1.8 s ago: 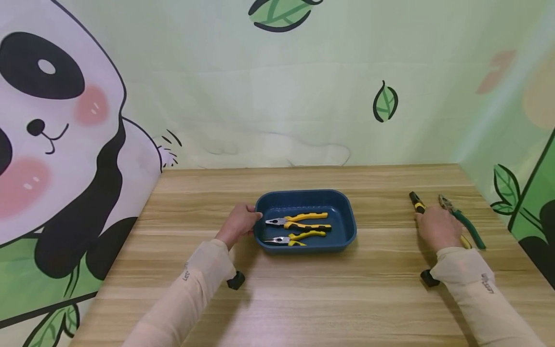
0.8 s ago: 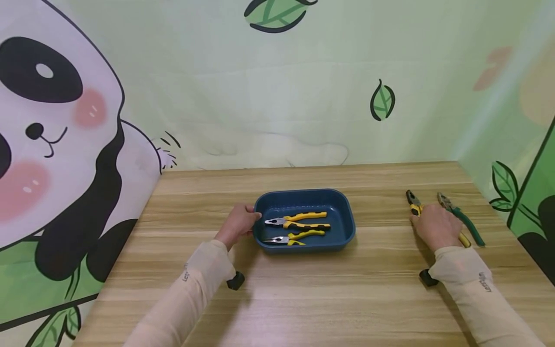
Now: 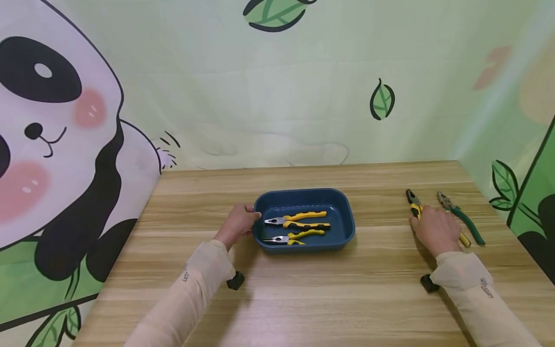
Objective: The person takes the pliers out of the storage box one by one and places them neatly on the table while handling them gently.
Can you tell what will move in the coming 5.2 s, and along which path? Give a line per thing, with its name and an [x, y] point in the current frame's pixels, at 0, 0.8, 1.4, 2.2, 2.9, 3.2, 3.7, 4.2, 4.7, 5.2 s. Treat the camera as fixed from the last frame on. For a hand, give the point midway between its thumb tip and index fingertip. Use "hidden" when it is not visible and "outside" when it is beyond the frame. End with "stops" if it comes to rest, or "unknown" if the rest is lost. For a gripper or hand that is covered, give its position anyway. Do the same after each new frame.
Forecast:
right hand: [404, 214] [403, 219] [402, 205] [409, 183] [411, 161] [412, 158] [398, 156] [376, 160] [354, 165] [332, 169]

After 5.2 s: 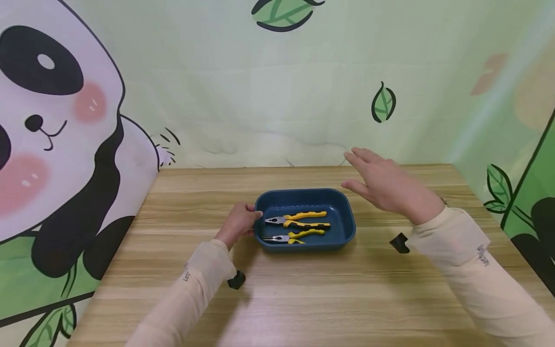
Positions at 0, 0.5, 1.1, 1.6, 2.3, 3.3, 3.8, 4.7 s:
right hand: [336, 169] [318, 178] [293, 181] [279, 185] [272, 186] [279, 189] [278, 195] [282, 206]

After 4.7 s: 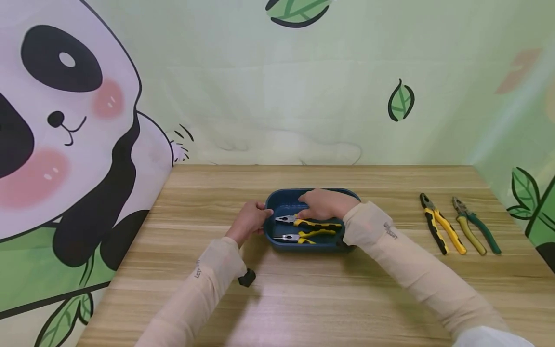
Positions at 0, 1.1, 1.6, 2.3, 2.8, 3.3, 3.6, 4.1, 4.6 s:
right hand: [293, 205] [303, 216] [305, 219] [303, 220] [303, 219] [303, 220] [301, 218] stops

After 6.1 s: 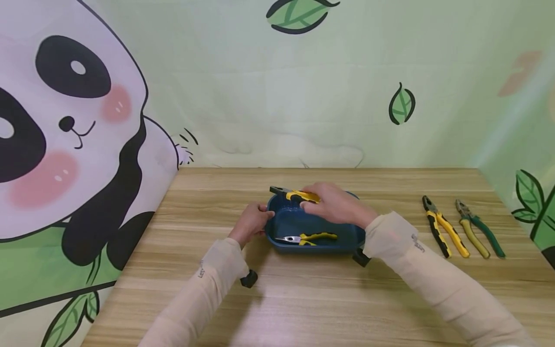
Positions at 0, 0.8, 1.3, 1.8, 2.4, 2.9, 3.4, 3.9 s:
yellow and black pliers with shiny jaws: [303, 197] [299, 187] [299, 180] [297, 178] [300, 179] [310, 178] [325, 174] [337, 174]
right hand: [295, 197] [295, 188] [294, 182] [293, 179] [296, 181] [305, 180] [319, 176] [331, 176]

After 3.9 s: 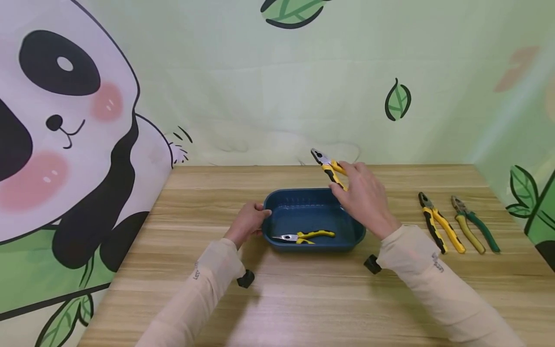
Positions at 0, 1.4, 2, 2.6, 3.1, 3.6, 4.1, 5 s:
yellow and black pliers with shiny jaws: [334, 172] [372, 171] [386, 172] [403, 173] [414, 174] [421, 177] [426, 180] [422, 183]
right hand: [328, 173] [362, 173] [376, 175] [389, 176] [400, 177] [407, 180] [411, 182] [407, 185]

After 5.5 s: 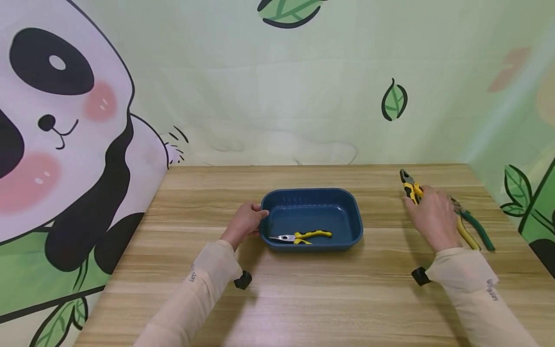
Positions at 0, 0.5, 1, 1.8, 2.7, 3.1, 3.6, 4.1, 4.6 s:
yellow and black pliers with shiny jaws: [413, 192] [410, 198] [409, 202] [407, 209] stops
right hand: [400, 192] [395, 202] [395, 201] [394, 206] [391, 207] [389, 215] [389, 218] stops

